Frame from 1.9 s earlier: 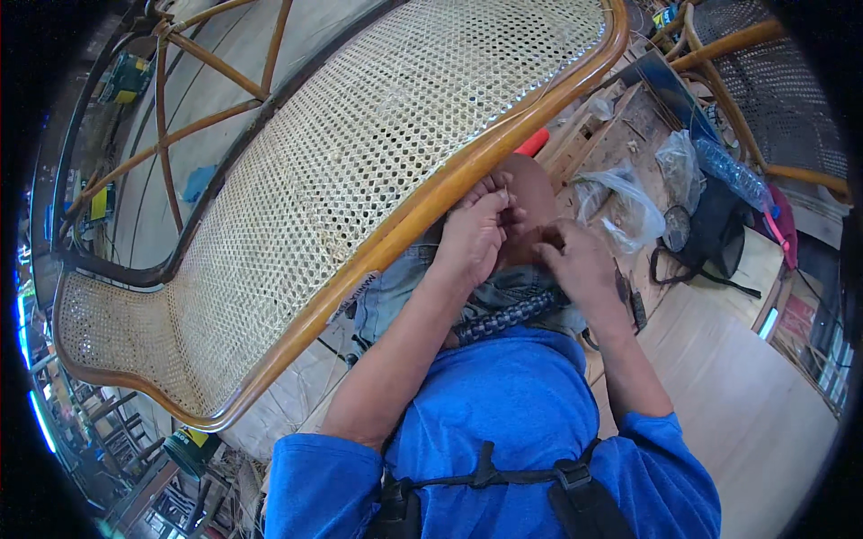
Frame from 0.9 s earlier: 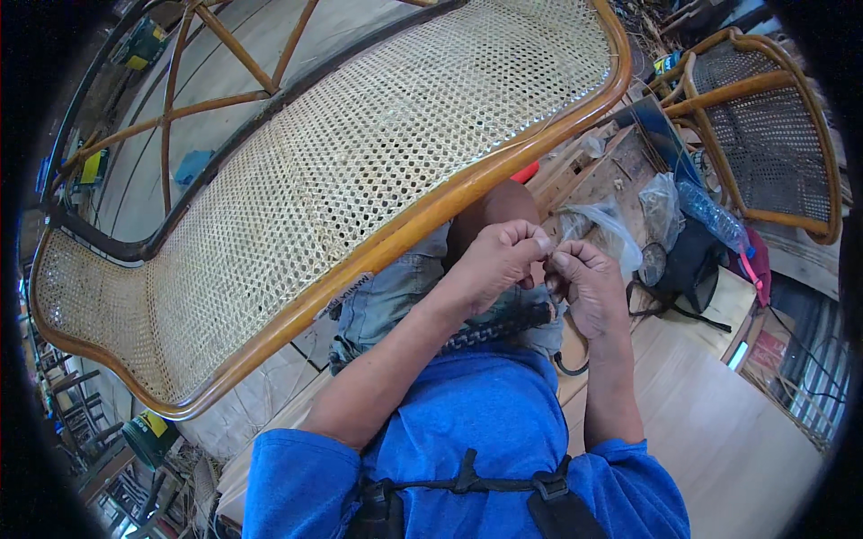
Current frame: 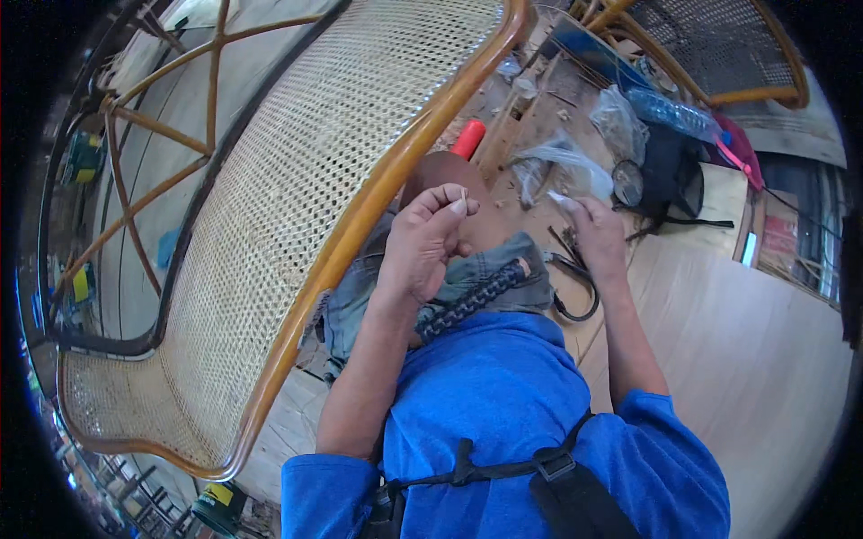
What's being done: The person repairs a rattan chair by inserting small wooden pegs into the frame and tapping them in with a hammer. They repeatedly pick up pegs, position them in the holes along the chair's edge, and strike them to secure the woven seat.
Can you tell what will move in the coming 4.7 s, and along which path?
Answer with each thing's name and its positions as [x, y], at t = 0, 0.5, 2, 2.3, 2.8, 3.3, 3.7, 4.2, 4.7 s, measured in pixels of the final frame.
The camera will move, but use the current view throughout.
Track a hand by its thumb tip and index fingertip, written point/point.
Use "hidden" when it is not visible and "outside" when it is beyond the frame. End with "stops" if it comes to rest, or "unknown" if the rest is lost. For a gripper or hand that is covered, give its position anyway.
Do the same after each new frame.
metal shears with black loop handle: [572, 279] [566, 294] [584, 223] [575, 220] [563, 255] [568, 278] [552, 318] [552, 318] hidden
small wooden peg: [464, 195] [497, 190] [547, 219] [538, 206] [542, 206] [537, 209] [535, 236] hidden hidden
left hand: [462, 198]/[463, 196] [493, 195]/[495, 196] [547, 224]/[545, 232] [538, 214]/[535, 216] [542, 207]/[536, 209] [536, 214]/[533, 212] [529, 240]/[523, 227] [520, 246]/[518, 232] [440, 262]/[432, 242]
right hand: [569, 210]/[566, 206] [566, 284]/[568, 273] [556, 210]/[552, 216] [555, 197]/[551, 206] [548, 233]/[542, 230] [556, 255]/[557, 258] [545, 231]/[537, 233] [535, 231]/[527, 229] [458, 244]/[456, 238]

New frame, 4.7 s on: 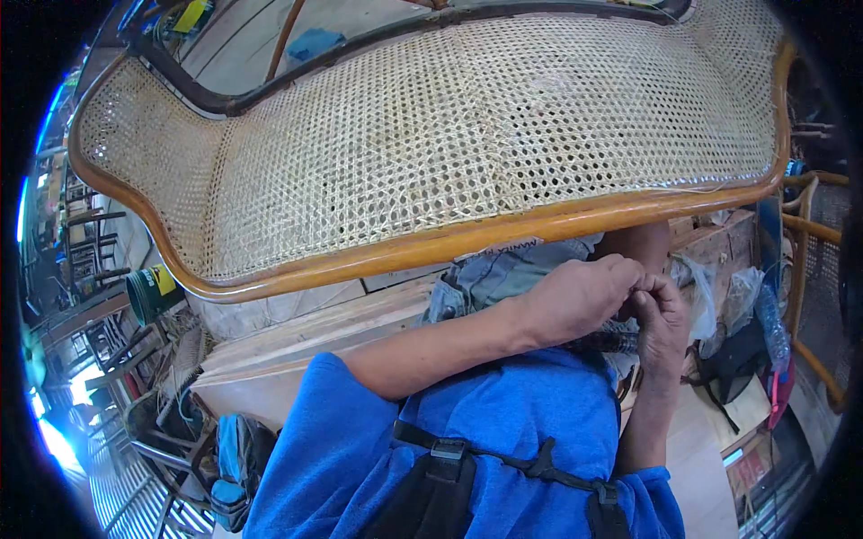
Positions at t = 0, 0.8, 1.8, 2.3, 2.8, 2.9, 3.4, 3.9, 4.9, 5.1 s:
left hand: [625, 297]/[633, 279] [672, 185]/[656, 185] [666, 179]/[658, 174] [678, 191]/[671, 186] [679, 188]/[671, 184] [680, 191]/[672, 188] [679, 192]/[672, 186] [642, 142]/[622, 135] [499, 265]/[494, 263] [493, 220]/[548, 232]
right hand: [638, 294]/[637, 286] [656, 214]/[655, 202] [639, 196]/[641, 184] [634, 199]/[636, 182] [644, 206]/[638, 190] [643, 207]/[637, 191] [647, 218]/[636, 192] [642, 208]/[633, 189] [672, 162]/[670, 152] [759, 236]/[761, 228]

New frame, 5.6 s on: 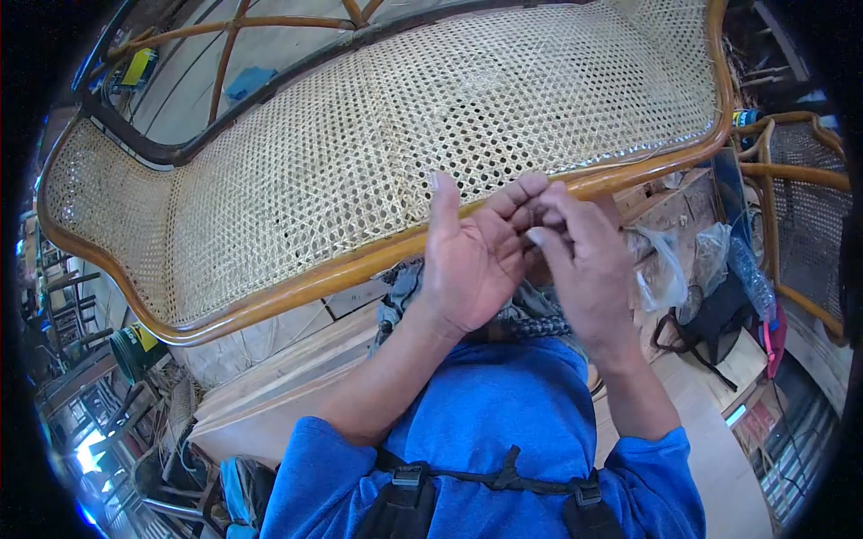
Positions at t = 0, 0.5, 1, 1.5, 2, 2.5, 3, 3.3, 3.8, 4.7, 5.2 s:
small wooden peg: [531, 234] [581, 173] [593, 170] [607, 167] [622, 199] hidden hidden hidden hidden hidden hidden
left hand: [434, 175]/[545, 181] [601, 136]/[582, 135] [608, 158]/[600, 152] [595, 170]/[591, 180] [605, 203]/[606, 209] [613, 188]/[613, 176] [594, 167]/[589, 162] [586, 149]/[585, 144] [582, 145]/[578, 145] [598, 159]/[594, 158] [610, 163]/[604, 163]
right hand: [542, 232]/[546, 204] [593, 179]/[591, 173] [574, 175]/[575, 167] [632, 162]/[629, 164] [639, 206]/[629, 191] [642, 197]/[634, 191] [584, 189]/[582, 179] [565, 175]/[565, 164] [563, 174]/[559, 163] [561, 180]/[555, 163] [568, 182]/[560, 166]

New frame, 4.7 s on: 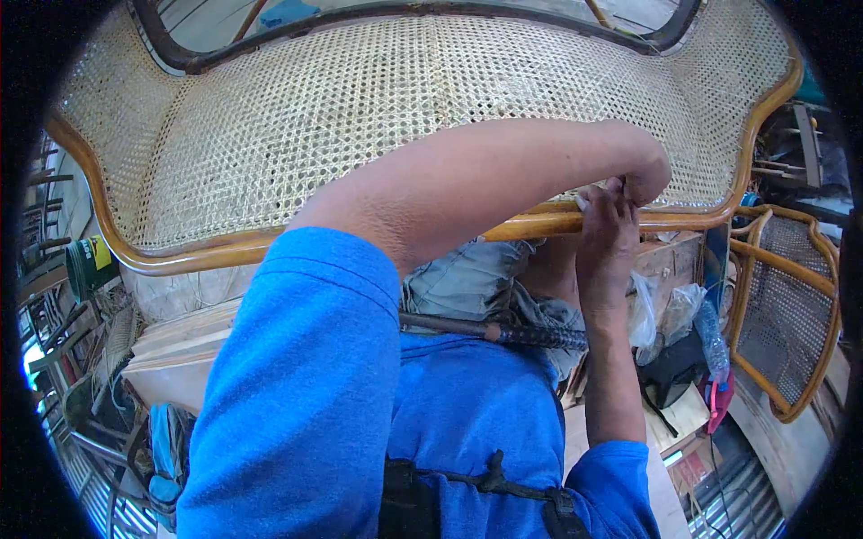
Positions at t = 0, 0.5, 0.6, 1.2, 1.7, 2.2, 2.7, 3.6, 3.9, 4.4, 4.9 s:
hammer with black wrapped grip: [488, 330] [488, 330] [488, 330] [488, 330] [599, 329] [617, 293] [605, 298] [506, 342] stops
clear plastic bag of pegs: [642, 310] [642, 310] [642, 310] [642, 310] [642, 310] [642, 310] [642, 310] [642, 310] [627, 300] [626, 297] [637, 299]
left hand: [620, 197]/[615, 195] [630, 205]/[623, 203] [628, 205]/[620, 203] [623, 210]/[620, 204] [619, 214]/[624, 209] [620, 211]/[623, 207] [621, 214]/[623, 208] [501, 193]/[519, 118] [569, 183]/[586, 156] [617, 328]/[611, 320] [608, 323]/[611, 318]
right hand: [589, 207]/[589, 190] [593, 210]/[590, 193] [592, 212]/[590, 196] [541, 258]/[553, 234] [600, 359]/[603, 348] [622, 302]/[622, 314] [610, 304]/[608, 314] [581, 315]/[581, 309] [627, 324]/[630, 319] stops

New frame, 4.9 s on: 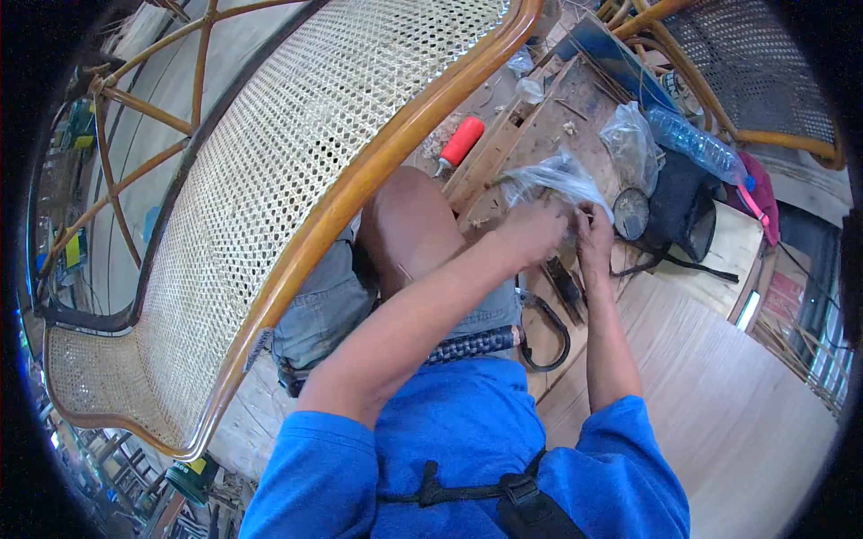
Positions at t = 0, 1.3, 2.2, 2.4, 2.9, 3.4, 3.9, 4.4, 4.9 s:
clear plastic bag of pegs: [556, 189] [556, 201] [536, 209] stops
bunch of thin wooden pegs: hidden hidden [467, 276] [449, 296] [441, 290] hidden hidden hidden hidden
small wooden peg: hidden hidden hidden hidden [462, 232] [473, 247] [454, 233] [464, 239] [464, 244]
left hand: [551, 237]/[553, 226] [526, 262]/[528, 250] [445, 206]/[519, 241] [419, 218]/[494, 263] [398, 212]/[479, 254] [460, 262]/[467, 267] [449, 246]/[455, 237] [443, 240]/[460, 242] [460, 256]/[466, 255]
right hand: [580, 212]/[582, 210] [590, 226]/[586, 227] [523, 278]/[520, 259] [481, 290]/[476, 259] [476, 237]/[473, 228] [484, 213]/[480, 214] [498, 199]/[492, 192] [471, 226]/[465, 225] [545, 303]/[553, 290]

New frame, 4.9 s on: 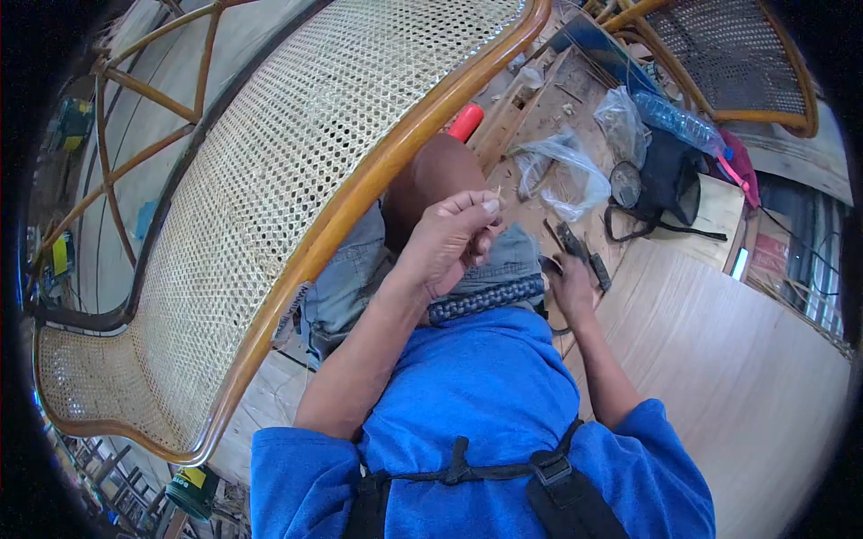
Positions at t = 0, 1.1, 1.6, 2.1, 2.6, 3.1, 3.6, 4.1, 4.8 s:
metal shears with black loop handle: [553, 276] [554, 245] [556, 246] [552, 302] stops
small wooden peg: [499, 195] [532, 210] [531, 215] [533, 220] [505, 192] [464, 157] [389, 147] hidden hidden
left hand: [498, 205]/[500, 207] [532, 211]/[528, 212] [529, 216]/[526, 219] [535, 222]/[533, 228] [517, 204]/[506, 212] [397, 141]/[376, 139] [397, 130]/[385, 142] [404, 116]/[396, 122] [402, 117]/[390, 125]
right hand: [554, 268]/[561, 256] [542, 236]/[540, 232] [546, 230]/[545, 239] [540, 223]/[531, 213] [543, 191]/[538, 190] [470, 159]/[469, 144] [405, 155]/[401, 140] [397, 142]/[375, 134] [382, 149]/[373, 143]

